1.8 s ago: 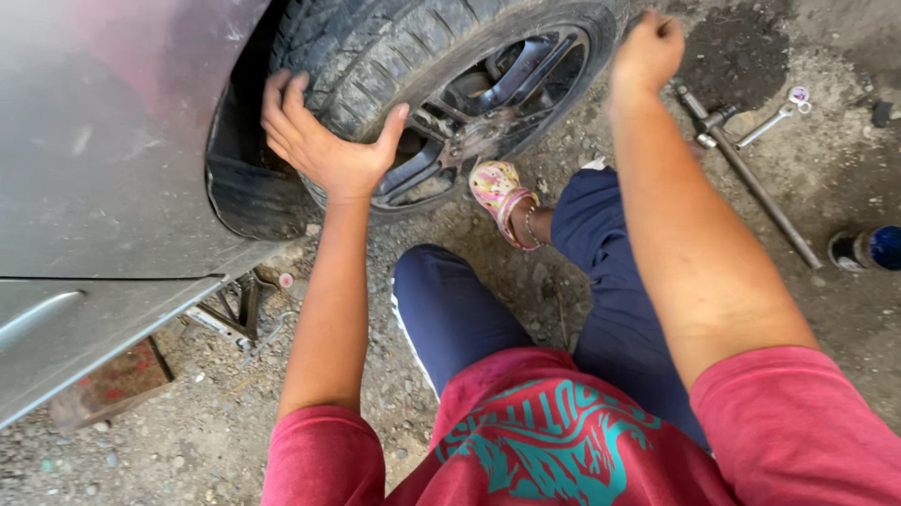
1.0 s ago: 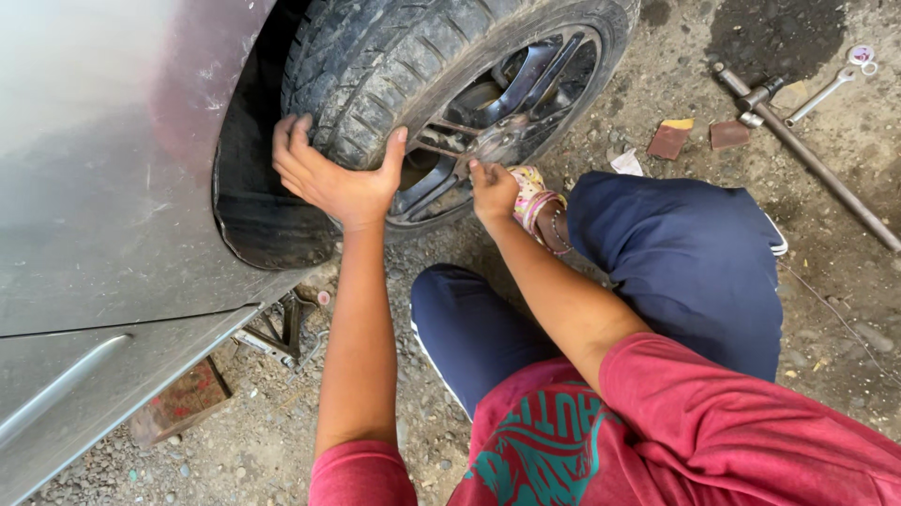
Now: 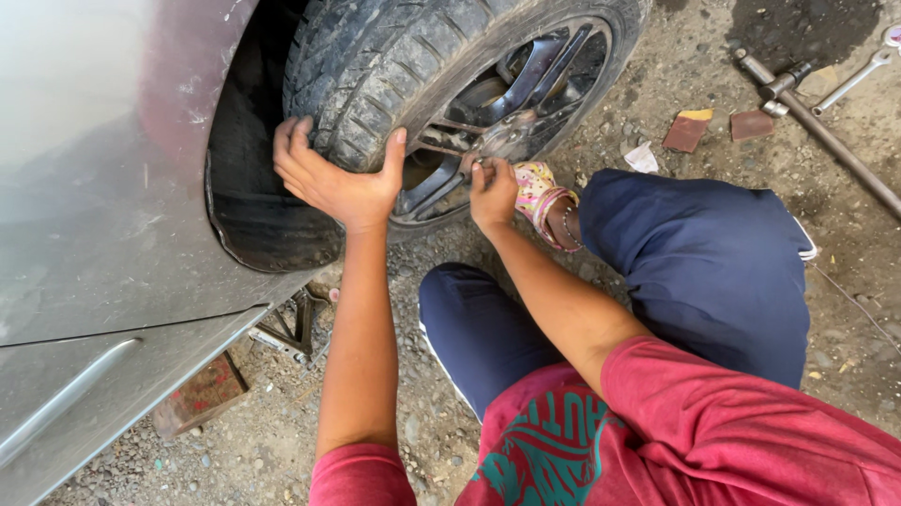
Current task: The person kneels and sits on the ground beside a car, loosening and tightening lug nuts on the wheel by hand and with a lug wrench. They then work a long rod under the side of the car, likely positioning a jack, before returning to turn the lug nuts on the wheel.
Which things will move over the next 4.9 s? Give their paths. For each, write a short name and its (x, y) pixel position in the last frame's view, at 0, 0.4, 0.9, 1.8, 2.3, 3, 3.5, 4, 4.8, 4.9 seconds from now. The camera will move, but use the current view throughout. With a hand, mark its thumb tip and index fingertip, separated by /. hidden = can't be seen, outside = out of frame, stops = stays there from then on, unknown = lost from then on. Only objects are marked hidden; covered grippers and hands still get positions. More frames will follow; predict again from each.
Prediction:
metal lug nut: (479, 163) hidden hidden hidden hidden hidden hidden hidden (483, 140) (483, 141)
metal lug nut: hidden (506, 178) (516, 137) (517, 136) (517, 134) (514, 119) (515, 115) (515, 116) (526, 111) (526, 111)
right hand: (475, 158)/(484, 158) (490, 154)/(497, 152) (510, 126)/(509, 134) (510, 127)/(507, 133) (512, 123)/(509, 133) (506, 114)/(514, 118) (511, 105)/(513, 108) (509, 115)/(517, 115) (477, 139)/(482, 142) (478, 136)/(477, 144)

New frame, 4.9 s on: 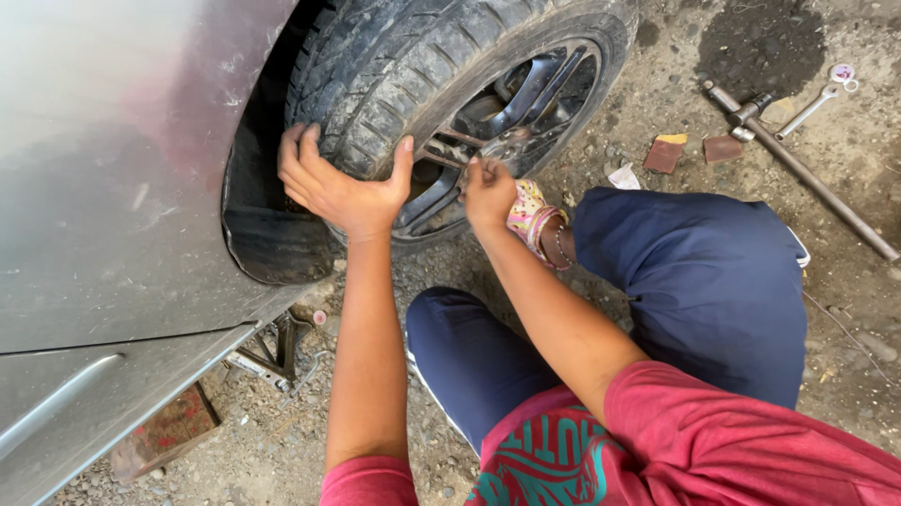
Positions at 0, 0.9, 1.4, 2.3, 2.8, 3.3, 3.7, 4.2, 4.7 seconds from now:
left hand: (405, 133)/(315, 126) (403, 127)/(309, 118) (405, 124)/(318, 113) (401, 126)/(315, 117) (411, 114)/(311, 90) (405, 114)/(313, 98) (406, 113)/(318, 102) (404, 118)/(315, 109) (400, 122)/(313, 113)
right hand: (472, 155)/(471, 163) (571, 63)/(561, 69) (468, 162)/(476, 159) (470, 154)/(476, 156) (469, 154)/(475, 158) (467, 143)/(466, 153) (467, 142)/(463, 155) (467, 158)/(475, 156) (464, 160)/(472, 161)

